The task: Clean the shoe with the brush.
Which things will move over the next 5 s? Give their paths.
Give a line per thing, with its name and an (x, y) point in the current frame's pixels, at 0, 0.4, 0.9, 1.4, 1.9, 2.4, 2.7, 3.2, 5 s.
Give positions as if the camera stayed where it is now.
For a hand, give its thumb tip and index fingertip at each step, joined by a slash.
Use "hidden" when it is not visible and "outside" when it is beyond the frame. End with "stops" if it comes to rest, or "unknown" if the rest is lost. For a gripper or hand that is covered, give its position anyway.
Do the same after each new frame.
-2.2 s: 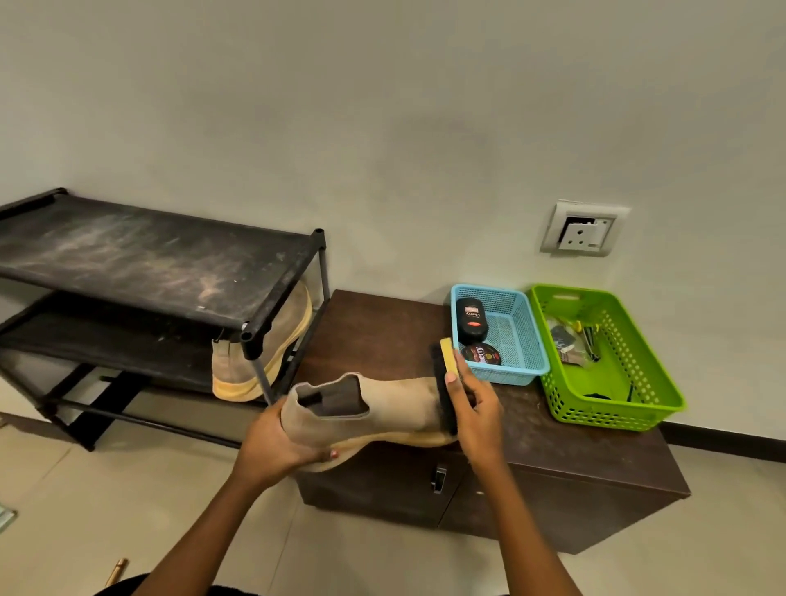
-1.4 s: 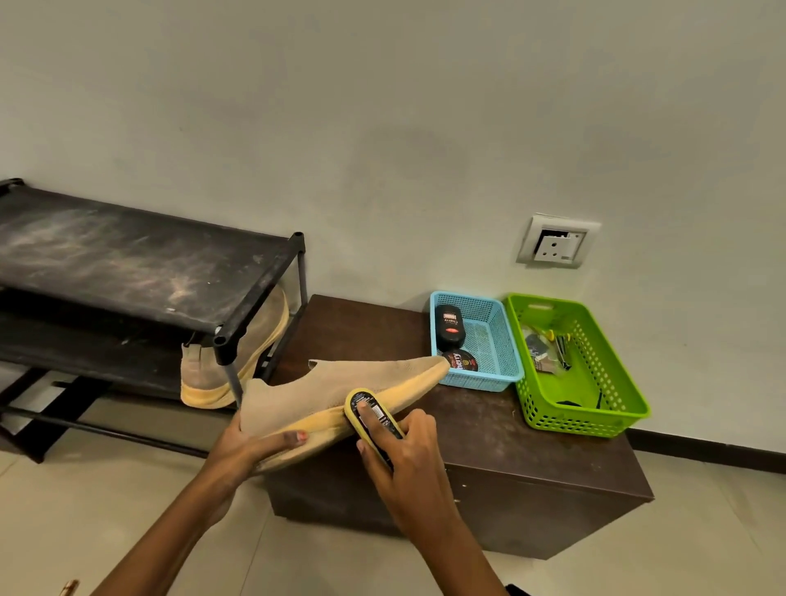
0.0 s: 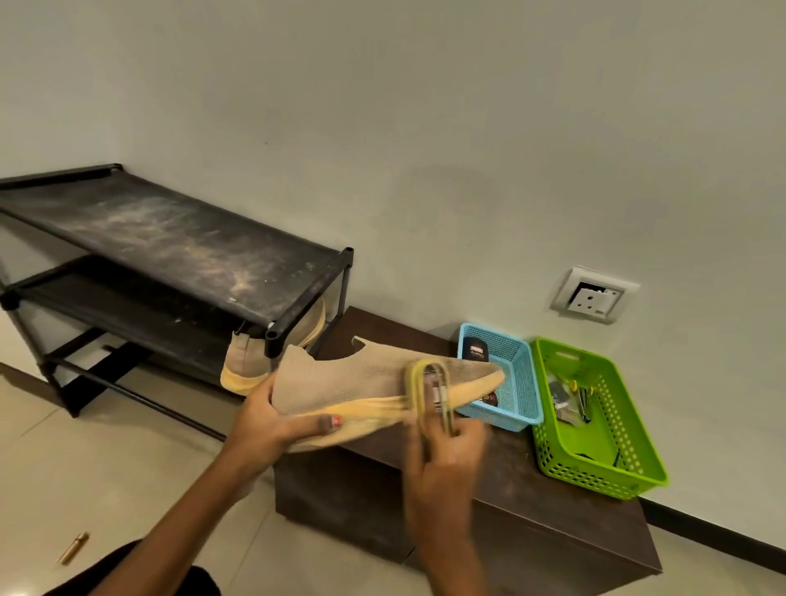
beige slip-on shoe with yellow sole: (375, 391) (390, 387) (363, 391) (351, 362) (352, 350) (374, 380) (352, 371) (350, 368) hidden
yellow shoe brush: (430, 393) (374, 407) (482, 380) (524, 374) (503, 371) stops
left hand: (339, 440)/(314, 379) (364, 428)/(325, 386) (330, 437)/(297, 373) (327, 406)/(285, 359) (347, 390)/(282, 345) (363, 437)/(321, 368) (344, 423)/(303, 360) (342, 419)/(299, 355) unknown
right hand: (406, 419)/(427, 380) (368, 435)/(375, 392) (462, 390)/(485, 360) (515, 365)/(531, 360) (493, 377)/(512, 384) (504, 385)/(502, 377) (493, 392)/(504, 379) (492, 378)/(503, 378) unknown

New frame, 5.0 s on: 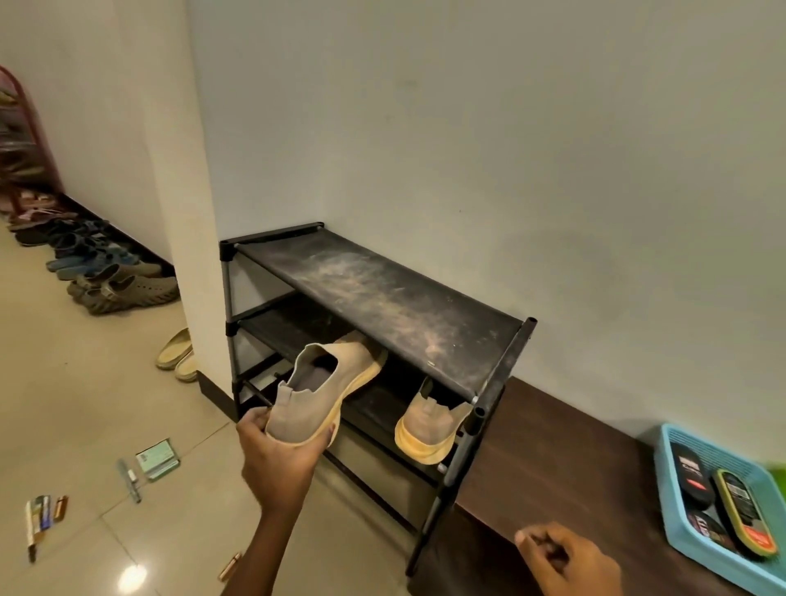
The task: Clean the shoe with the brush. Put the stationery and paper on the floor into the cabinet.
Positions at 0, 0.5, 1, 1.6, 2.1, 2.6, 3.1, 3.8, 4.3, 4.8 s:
brown cabinet door with metal latch: (473, 559) (473, 559) (473, 559) (473, 559) (473, 559) (473, 559) (473, 559) outside outside outside

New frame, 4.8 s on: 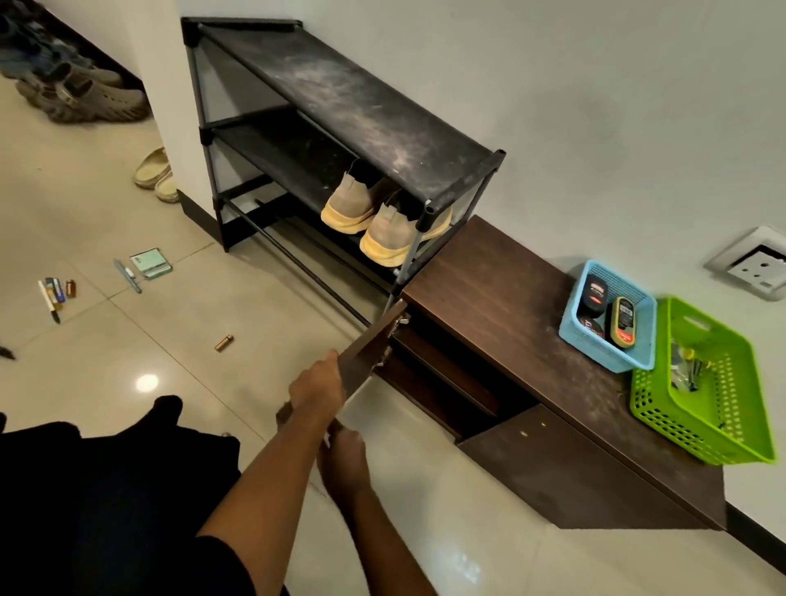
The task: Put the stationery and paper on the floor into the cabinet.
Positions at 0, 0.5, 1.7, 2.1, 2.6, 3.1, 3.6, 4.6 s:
brown cabinet door with metal latch: (349, 369) (349, 367) (339, 381) (337, 386) (335, 392) (335, 392) (335, 392) hidden
plain brown cabinet door: (577, 477) (588, 477) (597, 581) (630, 595) outside hidden hidden hidden
left hand: (339, 383)/(335, 365) (335, 380)/(332, 359) (307, 402)/(317, 375) unknown
right hand: (315, 434)/(319, 421) (508, 413)/(507, 408) outside unknown

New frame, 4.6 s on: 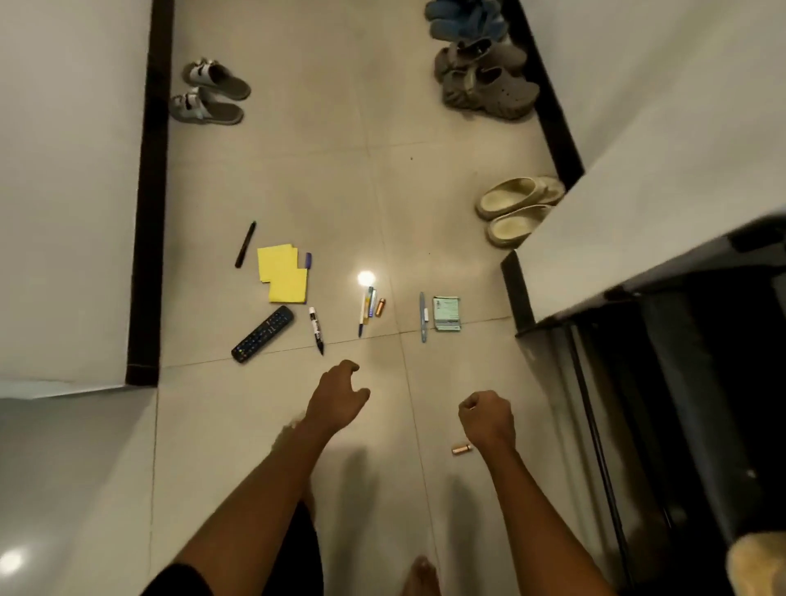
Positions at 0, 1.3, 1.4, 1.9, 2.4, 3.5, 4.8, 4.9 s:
black remote control: (263, 334) (264, 326) (246, 323) (212, 307) (216, 308) (229, 310) outside outside
stack of yellow paper: (282, 273) (281, 272) (281, 272) (271, 260) (268, 262) (336, 316) outside outside
left hand: (366, 389)/(355, 366) (267, 333)/(255, 324) (255, 329)/(241, 325) (224, 303)/(214, 301) (228, 305)/(217, 302) (259, 314)/(248, 309) outside outside
right hand: (472, 411)/(461, 412) (288, 296)/(287, 252) (292, 295)/(287, 253) (275, 257)/(271, 240) (262, 262)/(287, 237) (330, 315)/(359, 303) outside outside

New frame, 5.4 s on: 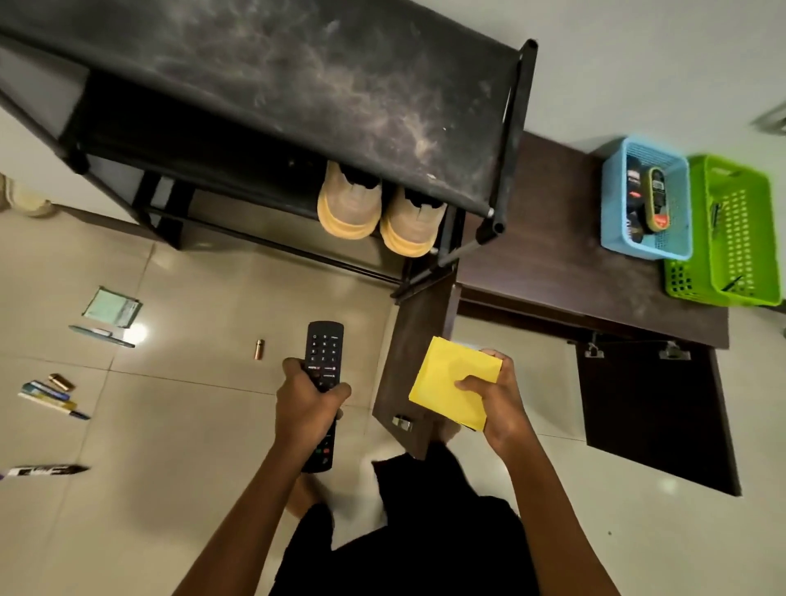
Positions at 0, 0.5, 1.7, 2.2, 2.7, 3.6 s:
black remote control: (321, 393) (517, 407) hidden (472, 303) stops
stack of yellow paper: (454, 382) (555, 376) (570, 351) (575, 356) (559, 378) (550, 379)
left hand: (346, 387)/(316, 368) (523, 400)/(501, 398) unknown
right hand: (454, 384)/(475, 352) (548, 380)/(562, 362) (564, 344)/(578, 326) (571, 351)/(580, 328) (565, 362)/(561, 341) (574, 393)/(573, 333)

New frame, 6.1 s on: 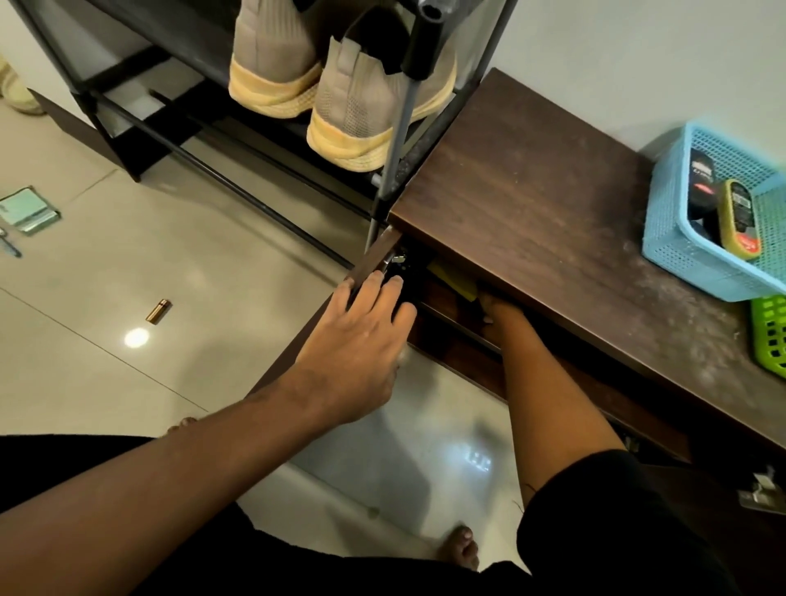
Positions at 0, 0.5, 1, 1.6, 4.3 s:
small pale green box: (27, 210) (27, 210) (27, 210) (27, 210) (63, 223)
left hand: (385, 365)/(387, 317) (217, 322)/(204, 263) outside unknown

